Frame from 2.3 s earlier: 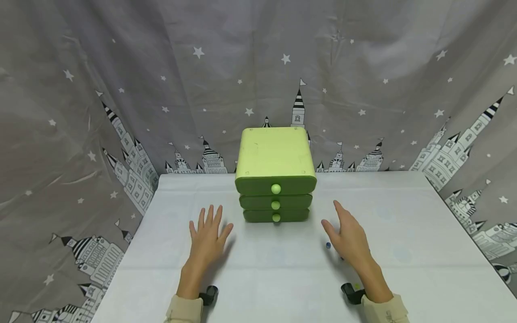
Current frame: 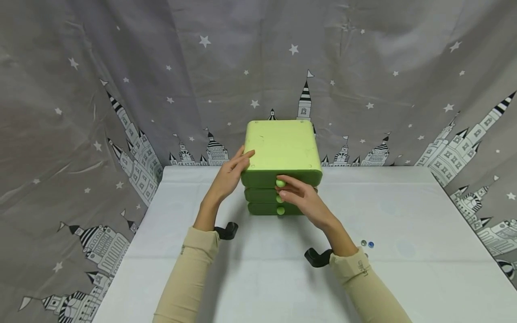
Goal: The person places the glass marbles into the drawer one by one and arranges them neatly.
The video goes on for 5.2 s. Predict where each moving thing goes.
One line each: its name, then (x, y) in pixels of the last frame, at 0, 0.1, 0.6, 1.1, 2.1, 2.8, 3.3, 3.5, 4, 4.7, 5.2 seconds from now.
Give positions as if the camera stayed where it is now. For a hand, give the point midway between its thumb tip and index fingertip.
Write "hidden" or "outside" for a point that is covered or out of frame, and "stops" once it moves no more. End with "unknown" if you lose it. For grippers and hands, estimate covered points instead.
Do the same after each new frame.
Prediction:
dark green top drawer: (281, 179) (281, 180) (281, 186) (281, 190) (282, 197) stops
right hand: (269, 185) (269, 187) (269, 198) (269, 209) (273, 226) (273, 230) (285, 233) (294, 236) (324, 244) (343, 248) (339, 247)

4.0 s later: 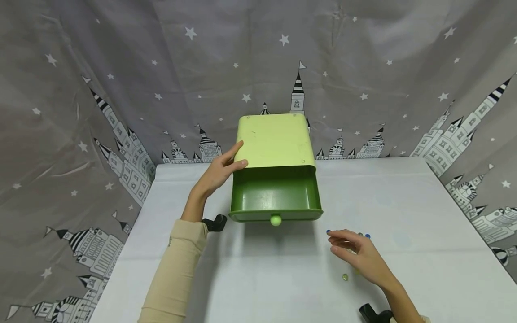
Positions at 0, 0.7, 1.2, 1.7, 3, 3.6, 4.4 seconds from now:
right hand: (320, 240) (338, 243) (335, 242) (333, 243) (332, 245) (333, 244) (336, 238)

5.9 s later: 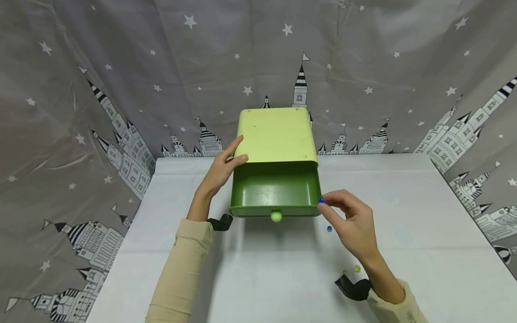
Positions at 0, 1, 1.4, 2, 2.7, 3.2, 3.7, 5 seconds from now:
dark blue glass marble: (321, 200) (293, 183) (291, 202) hidden hidden hidden hidden hidden
right hand: (310, 204) (283, 186) (284, 183) (286, 185) (295, 190) (311, 195) (331, 200) (342, 227)

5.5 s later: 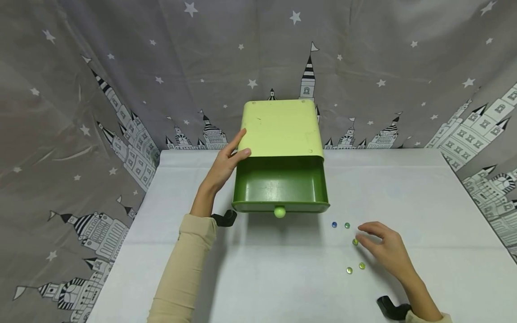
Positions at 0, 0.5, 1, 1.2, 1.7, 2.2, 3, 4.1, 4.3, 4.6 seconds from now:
yellow-green glass marble: (355, 241) (355, 241) (355, 242) (355, 242) (356, 238) (356, 236) (357, 236) (371, 214) (366, 210) (351, 203)
right hand: (347, 232) (346, 240) (344, 243) (344, 242) (345, 240) (345, 237) (344, 237) (358, 217) (354, 212) (340, 206)

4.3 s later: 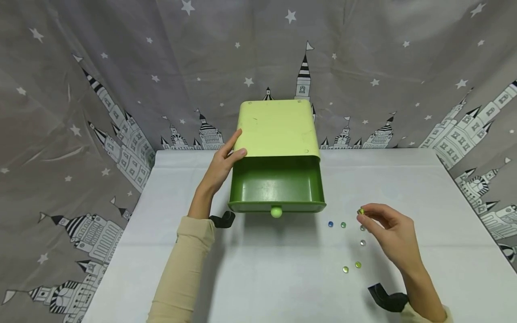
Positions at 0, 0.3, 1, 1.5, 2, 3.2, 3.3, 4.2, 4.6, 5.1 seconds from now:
yellow-green glass marble: (360, 212) (346, 204) (307, 186) (291, 182) (292, 178) hidden hidden hidden hidden hidden
right hand: (349, 214) (335, 207) (297, 190) (281, 186) (280, 182) (288, 181) (289, 181) (326, 183) (342, 189) (342, 201)

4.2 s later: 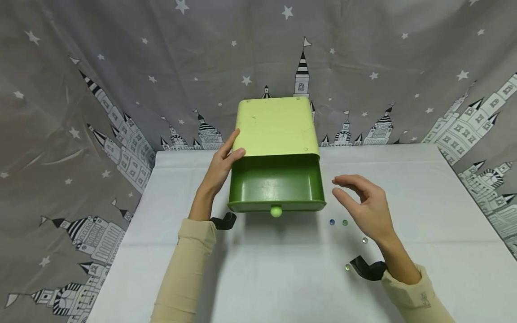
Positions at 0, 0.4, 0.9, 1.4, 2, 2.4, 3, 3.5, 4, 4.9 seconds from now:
right hand: (325, 187) (343, 193) (343, 204) (339, 212) (336, 217) (334, 219) stops

